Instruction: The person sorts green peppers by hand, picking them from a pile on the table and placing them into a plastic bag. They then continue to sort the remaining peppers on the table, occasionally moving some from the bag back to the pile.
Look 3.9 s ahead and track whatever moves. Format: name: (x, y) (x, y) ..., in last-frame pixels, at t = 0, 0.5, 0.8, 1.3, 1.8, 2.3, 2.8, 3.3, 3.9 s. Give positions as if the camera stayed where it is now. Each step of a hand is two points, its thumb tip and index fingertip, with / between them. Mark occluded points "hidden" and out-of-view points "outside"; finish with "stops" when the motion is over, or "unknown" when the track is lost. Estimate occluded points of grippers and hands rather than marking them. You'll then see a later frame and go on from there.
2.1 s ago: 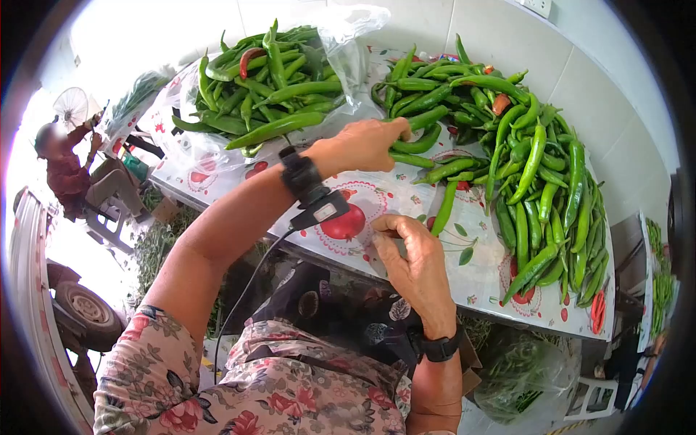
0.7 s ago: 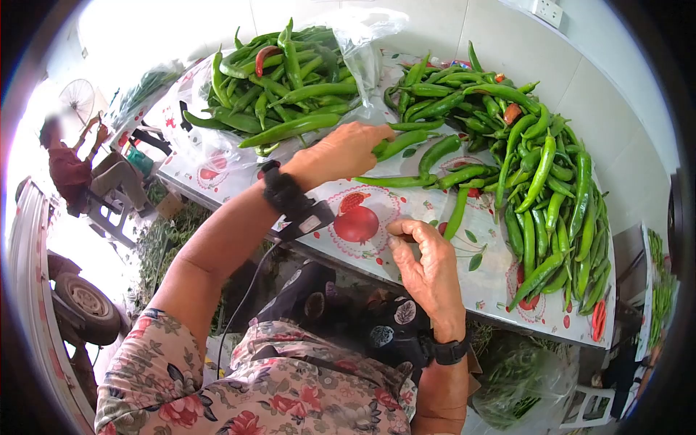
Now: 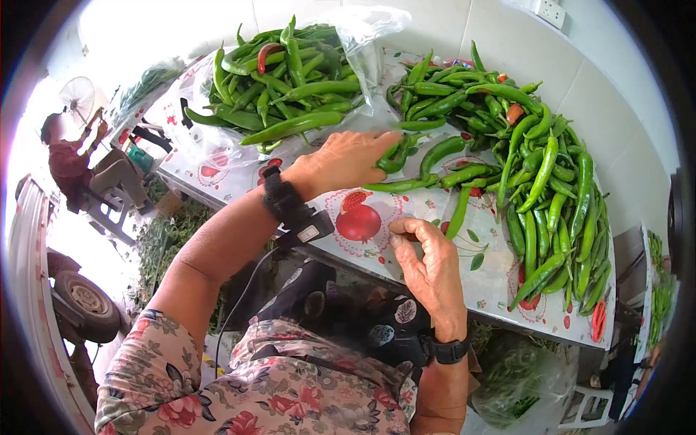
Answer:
handful of green peppers: (396, 154) (401, 157) (403, 156) (409, 141) (311, 31) (294, 55) stops
left hand: (380, 174)/(397, 136) (384, 175)/(384, 157) (377, 174)/(381, 154) (384, 163)/(393, 132) (294, 62)/(288, 36) (267, 87)/(264, 70) (275, 84)/(276, 55) (278, 84)/(277, 55) (272, 89)/(272, 60)

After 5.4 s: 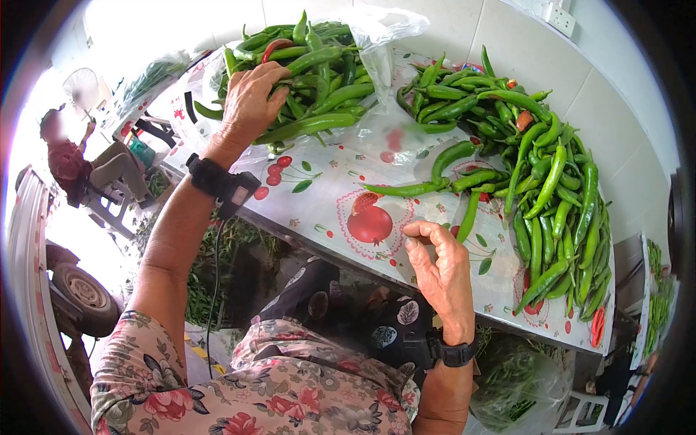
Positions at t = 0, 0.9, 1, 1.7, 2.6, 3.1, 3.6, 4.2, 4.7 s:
slender light green pepper: (406, 190) (406, 190) (406, 190) hidden (417, 174) (412, 172) (407, 169) (383, 167) (389, 160)
thick curved dark green pepper: (449, 154) (449, 154) (449, 154) (449, 154) (451, 156) (450, 153) (443, 152) (419, 152) (420, 145)
left hand: (285, 90)/(286, 72) (294, 95)/(294, 82) (294, 94)/(294, 82) (412, 224)/(435, 208) (390, 186)/(403, 180) (405, 178)/(417, 160) (400, 175)/(405, 161) (375, 181)/(373, 161) (378, 167)/(375, 158)

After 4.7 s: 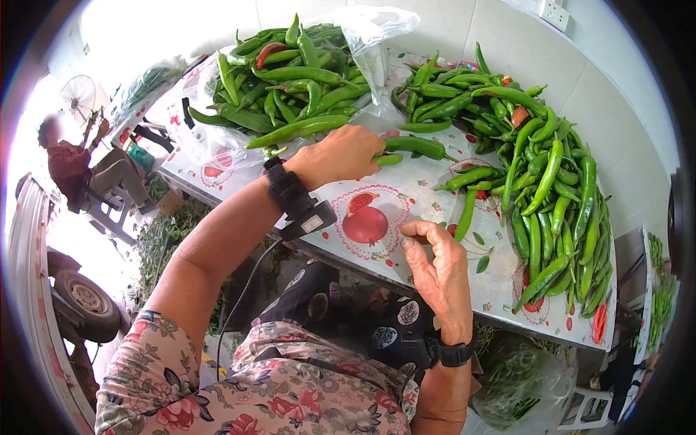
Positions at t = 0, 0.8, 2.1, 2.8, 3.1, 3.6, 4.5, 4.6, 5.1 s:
slender light green pepper: (384, 160) (344, 104) (257, 30) (301, 45) (298, 64) (293, 67) (285, 72) stops
thick curved dark green pepper: (414, 145) (391, 159) (292, 22) (282, 26) (285, 41) (275, 57) stops
left hand: (373, 168)/(369, 158) (344, 109)/(350, 106) (261, 59)/(258, 35) (285, 52)/(291, 38) (278, 78)/(287, 52) (356, 105)/(367, 82) (361, 227)/(388, 194) (367, 246)/(391, 209) (407, 247)/(419, 226)
right hand: (407, 243)/(409, 231) (405, 246)/(407, 230) (407, 247)/(408, 233) (409, 245)/(409, 233) (408, 246)/(407, 232) (407, 246)/(409, 233) (406, 245)/(409, 233) (408, 244)/(410, 232) (529, 233)/(530, 217)

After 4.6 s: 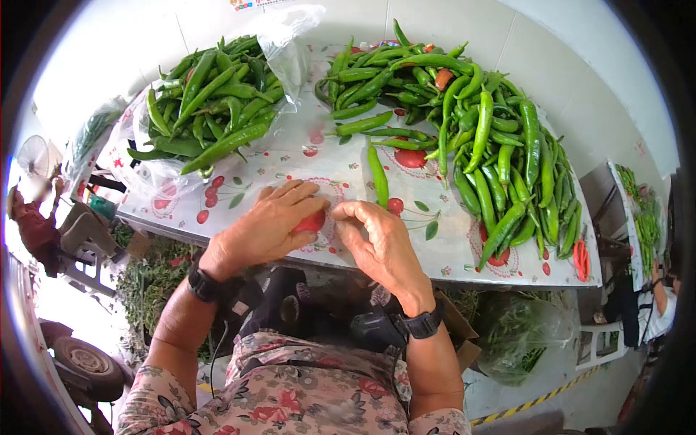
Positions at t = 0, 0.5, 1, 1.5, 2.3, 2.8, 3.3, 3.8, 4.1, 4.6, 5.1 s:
small light green pepper: (378, 175) (378, 175) (378, 175) (363, 177) (347, 179) (351, 180) (339, 169) (328, 162) (319, 160) (307, 157) (307, 157)
long bright green pepper: (483, 129) (479, 128) (410, 131) (340, 150) (355, 146) stops
large green pepper: (501, 232) (501, 232) (501, 232) (501, 232) (501, 224) (392, 206) (338, 197) (316, 174) (313, 170) stops
short dark green pepper: (467, 191) (467, 191) (467, 191) (467, 191) (467, 191) (467, 191) (467, 191) (370, 185) (339, 173) (350, 190) (350, 190)
straight green pepper: (485, 200) (485, 200) (485, 200) (485, 200) (485, 200) (485, 200) (485, 200) (485, 200) (485, 200) (481, 203) (411, 186)
left hand: (307, 238)/(322, 198) (348, 230)/(354, 207) (345, 230)/(354, 209) (342, 223)/(348, 171) (343, 226)/(353, 196) (341, 227)/(358, 189) (342, 234)/(360, 202) (344, 235)/(364, 189) (341, 235)/(361, 189) (340, 235)/(359, 198) (340, 236)/(359, 199)
right hand: (343, 227)/(342, 215) (468, 188)/(466, 171) (419, 167)/(420, 155) (361, 195)/(353, 169) (479, 250)/(495, 225) (405, 231)/(407, 205) (381, 231)/(380, 215) (377, 235)/(371, 198) (364, 236)/(357, 202) (471, 229)/(477, 209) (416, 230)/(419, 209)

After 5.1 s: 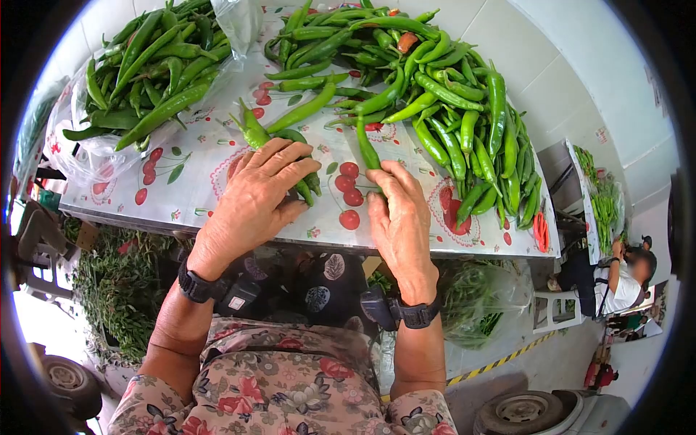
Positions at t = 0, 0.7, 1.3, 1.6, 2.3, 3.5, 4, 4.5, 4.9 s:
straight green pepper: (368, 150) (308, 175) (310, 184) stops
tapered glossy green pepper: (432, 145) (432, 145) (423, 139) (418, 143) (332, 149) (304, 141) stops
dark green pepper: hidden hidden hidden hidden (303, 82) (303, 82) (303, 82) (303, 87) (303, 99)
left hand: (290, 207)/(311, 165) (291, 203)/(309, 162) (292, 204)/(308, 165) (292, 204)/(307, 164) (293, 203)/(309, 158) (291, 197)/(307, 150) stops
right hand: (374, 197)/(378, 174) (319, 210)/(316, 176) (440, 163)/(449, 139) (424, 168)/(430, 138) (345, 194)/(348, 157) (351, 110)/(355, 81) (346, 105)/(344, 90) (350, 101)/(341, 78) (340, 115)/(339, 97)

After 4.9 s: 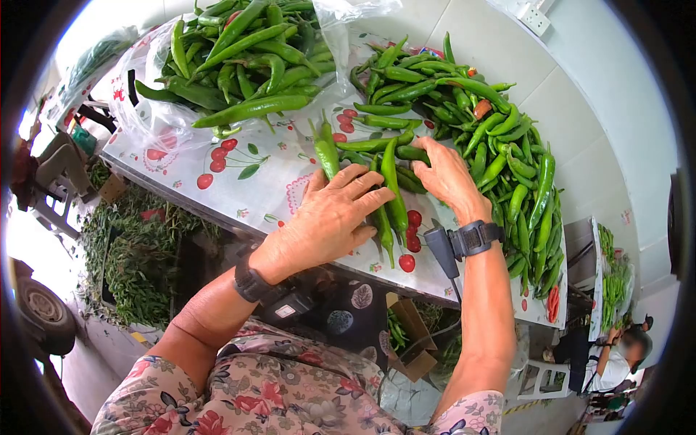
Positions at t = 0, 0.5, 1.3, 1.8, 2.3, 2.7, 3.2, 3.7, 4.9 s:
straight green pepper: (382, 224) (382, 224) (377, 216) (380, 216) (379, 211) (379, 211) (378, 209) (375, 202) (354, 185)
tapered glossy green pepper: (393, 185) (393, 185) (388, 182) (387, 181) (388, 183) (387, 182) (387, 182) (387, 182) (374, 172)
dark green pepper: (413, 154) (407, 173) (403, 179) (402, 179) (404, 181) (403, 180) (408, 182) (413, 188) (381, 192)
left hand: (362, 230)/(388, 192) (361, 230)/(387, 190) (361, 229)/(387, 190) (361, 230)/(385, 194) (361, 229)/(383, 195) (361, 230)/(381, 198) (366, 224)/(379, 198) (356, 203)/(369, 176) (354, 202)/(364, 166)
right hand: (416, 165)/(418, 147) (408, 191)/(408, 162) (380, 235)/(399, 180) (387, 229)/(398, 182) (387, 223)/(399, 185) (389, 223)/(397, 186) (385, 224)/(403, 184) (386, 222)/(405, 178) (375, 201)/(390, 161)

